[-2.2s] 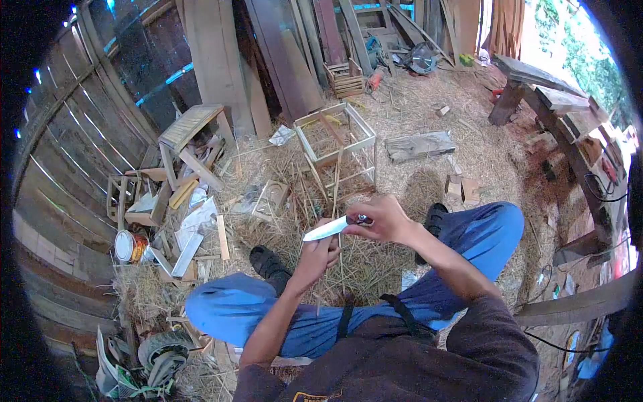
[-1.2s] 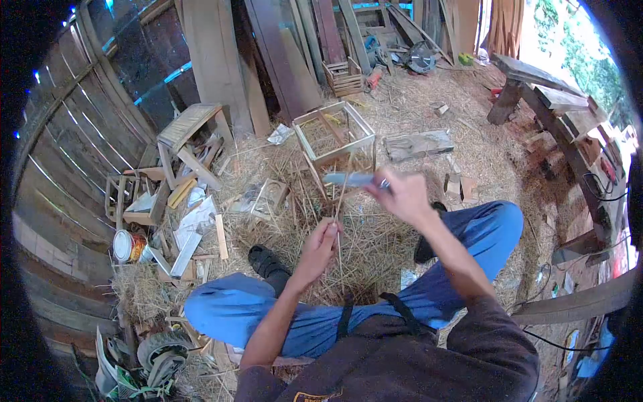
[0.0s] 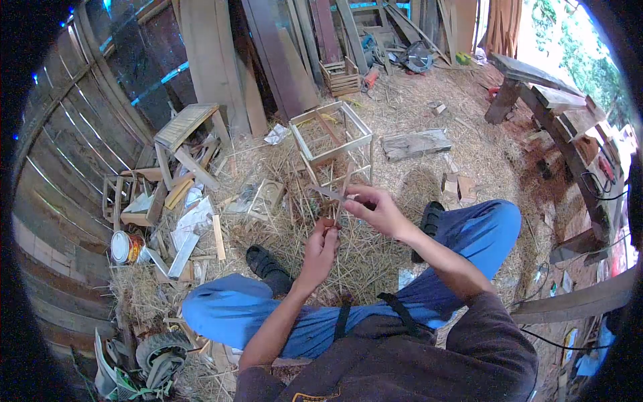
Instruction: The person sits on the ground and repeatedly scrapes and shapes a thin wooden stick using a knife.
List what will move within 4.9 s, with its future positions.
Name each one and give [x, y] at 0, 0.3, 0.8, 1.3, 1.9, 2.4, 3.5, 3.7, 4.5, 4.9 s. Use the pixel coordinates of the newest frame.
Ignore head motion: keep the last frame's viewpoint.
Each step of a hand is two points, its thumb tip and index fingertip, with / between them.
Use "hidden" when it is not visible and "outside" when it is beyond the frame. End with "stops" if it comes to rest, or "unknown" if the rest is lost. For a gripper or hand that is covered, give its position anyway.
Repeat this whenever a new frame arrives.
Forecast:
thin wooden stick: [343, 194] [340, 194] [331, 198] [332, 199] [336, 199] [336, 199] [330, 200] [330, 207] [332, 210] [339, 206]
left hand: [334, 228]/[340, 225] [331, 213]/[341, 211] [329, 222]/[334, 226] [327, 216]/[332, 212] [333, 217]/[337, 211] [334, 219]/[339, 221] [330, 217]/[333, 231] [332, 219]/[338, 226] [331, 220]/[337, 221] [337, 220]/[341, 216]
right hand: [346, 205]/[344, 193] [344, 210]/[342, 195] [351, 209]/[352, 191] [339, 214]/[342, 197] [339, 213]/[342, 197] [345, 208]/[347, 192] [351, 198]/[356, 182] [348, 208]/[350, 194] [345, 214]/[350, 201] [343, 216]/[345, 202]

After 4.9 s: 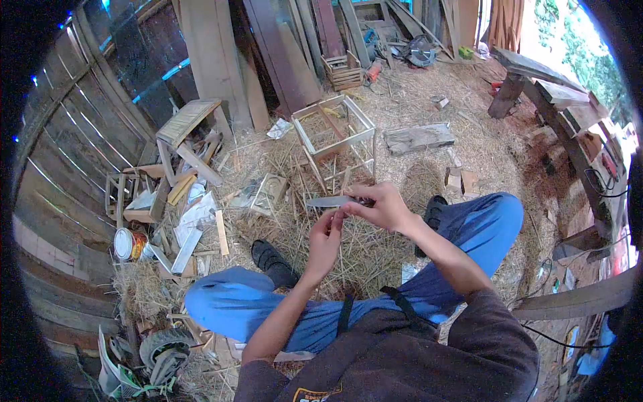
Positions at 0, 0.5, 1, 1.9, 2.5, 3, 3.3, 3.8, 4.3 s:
knife with dark handle: [340, 201] [339, 200] [339, 208] [340, 200] [349, 196] [341, 202] [340, 206] [351, 195] [344, 201]
right hand: [346, 209]/[348, 195] [345, 209]/[348, 195] [346, 215]/[349, 201] [346, 208]/[351, 195] [355, 203]/[359, 186] [346, 210]/[352, 198] [347, 215]/[350, 198] [355, 203]/[359, 186] [350, 208]/[352, 193]

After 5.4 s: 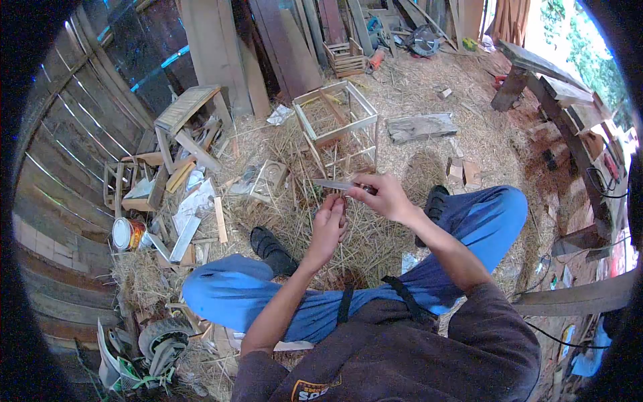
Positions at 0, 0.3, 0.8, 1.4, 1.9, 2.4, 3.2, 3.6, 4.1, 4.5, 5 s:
thin wooden stick: [342, 192] [343, 193] [343, 192] [347, 188] [347, 187] [347, 191] [335, 189] [340, 191] [343, 194] [329, 190] [343, 192]
left hand: [341, 201]/[347, 197] [343, 200]/[350, 198] [344, 201]/[348, 197] [344, 203]/[348, 213] [345, 201]/[353, 200] [350, 209]/[355, 202] [328, 198]/[338, 205] [337, 200]/[345, 208] [343, 203]/[349, 204] [331, 203]/[338, 204] [343, 206]/[349, 207]
right hand: [351, 192]/[354, 187] [347, 196]/[351, 188] [347, 201]/[352, 188] [357, 189]/[363, 174] [353, 188]/[352, 183] [355, 199]/[358, 181] [351, 196]/[354, 181] [347, 203]/[352, 188] [347, 205]/[351, 190] [357, 196]/[362, 177] [349, 205]/[352, 188]

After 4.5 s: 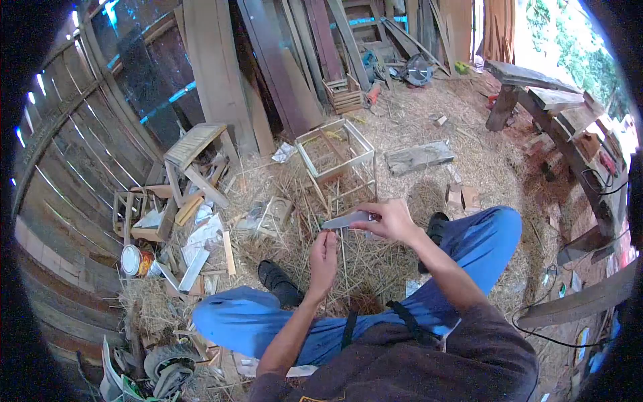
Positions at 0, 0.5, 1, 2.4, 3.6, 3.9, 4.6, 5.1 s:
knife with dark handle: [351, 219] [341, 229] [346, 219] [343, 216] [366, 210] [368, 205] [358, 213] [367, 200]
thin wooden stick: [330, 223] [343, 224] [328, 222] [276, 250] [299, 248] [341, 212] [334, 201] [338, 180]
left hand: [332, 234]/[338, 235] [343, 237]/[349, 238] [330, 233]/[338, 235] [333, 231]/[328, 231] [350, 240]/[343, 239] [332, 217]/[334, 218] [342, 233]/[346, 226] [347, 250]/[354, 244]
right hand: [356, 227]/[360, 210] [348, 236]/[350, 220] [353, 225]/[359, 208] [352, 224]/[349, 213] [358, 235]/[360, 232] [352, 225]/[355, 226] [356, 223]/[361, 215] [354, 213]/[349, 215]

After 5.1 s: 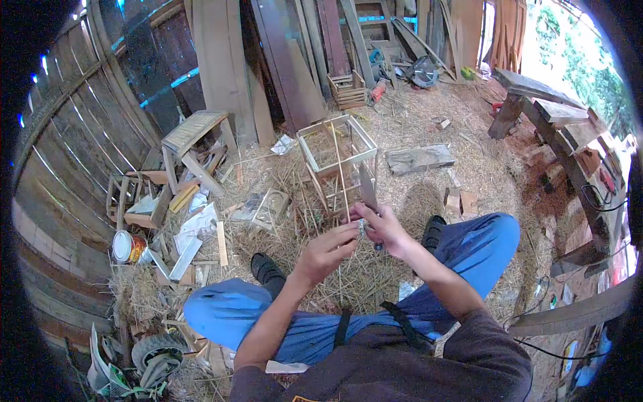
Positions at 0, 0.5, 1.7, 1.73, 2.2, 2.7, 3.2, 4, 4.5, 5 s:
knife with dark handle: [370, 199] [373, 197] [366, 194] [373, 177] [381, 173] [366, 197] [367, 190] [371, 182] [370, 188] [387, 176]
thin wooden stick: [342, 176] [366, 155] [359, 213] [367, 211] [348, 200] [361, 193] [360, 186] [360, 189] [366, 198] [360, 193]
left hand: [346, 249]/[355, 243] [345, 225]/[338, 206] [348, 239]/[353, 241] [350, 243]/[355, 245] [330, 233]/[329, 238] [322, 232]/[316, 239] [321, 227]/[316, 232] stops
right hand: [356, 211]/[351, 213] [356, 210]/[352, 210] [367, 201]/[370, 186] [376, 191]/[379, 177] [376, 191]/[379, 178] [382, 193]/[390, 181] [377, 191]/[373, 193] [388, 184]/[384, 190] [383, 189]/[379, 201] [390, 183]/[382, 196]

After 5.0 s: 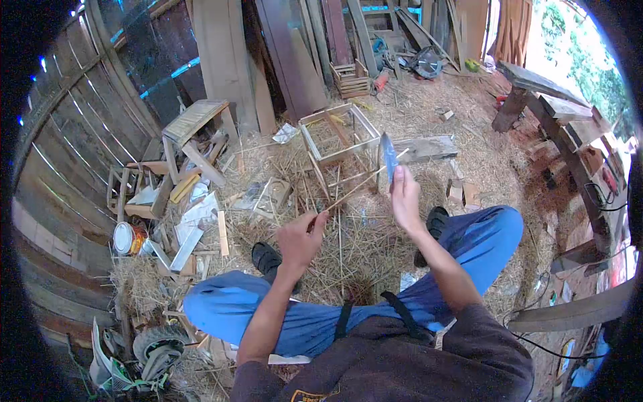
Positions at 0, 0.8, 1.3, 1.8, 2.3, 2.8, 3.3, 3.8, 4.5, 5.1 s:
knife with dark handle: [391, 165] [375, 172] [334, 211] [339, 210] [353, 191] [355, 192] [373, 171] [395, 162] [367, 182] [403, 163]
thin wooden stick: [364, 182] [361, 176] [367, 172] [365, 167] [356, 180] [364, 182] [362, 178] [365, 183] [367, 180] [355, 181]
left hand: [325, 214]/[318, 221] [326, 211]/[321, 219] [330, 212]/[327, 216] [330, 215]/[329, 214] [326, 214]/[323, 214] [330, 218]/[326, 222] [327, 217]/[322, 222] [329, 218]/[323, 223] [331, 215]/[325, 219] [323, 212]/[319, 214]
right hand: [394, 173]/[385, 185] [378, 182]/[375, 190] [352, 206]/[353, 208] [358, 202]/[356, 204] [364, 194]/[366, 196] [372, 190]/[370, 193] [381, 180]/[383, 186] [392, 171]/[389, 181] [373, 192]/[372, 200] [399, 172]/[395, 180]

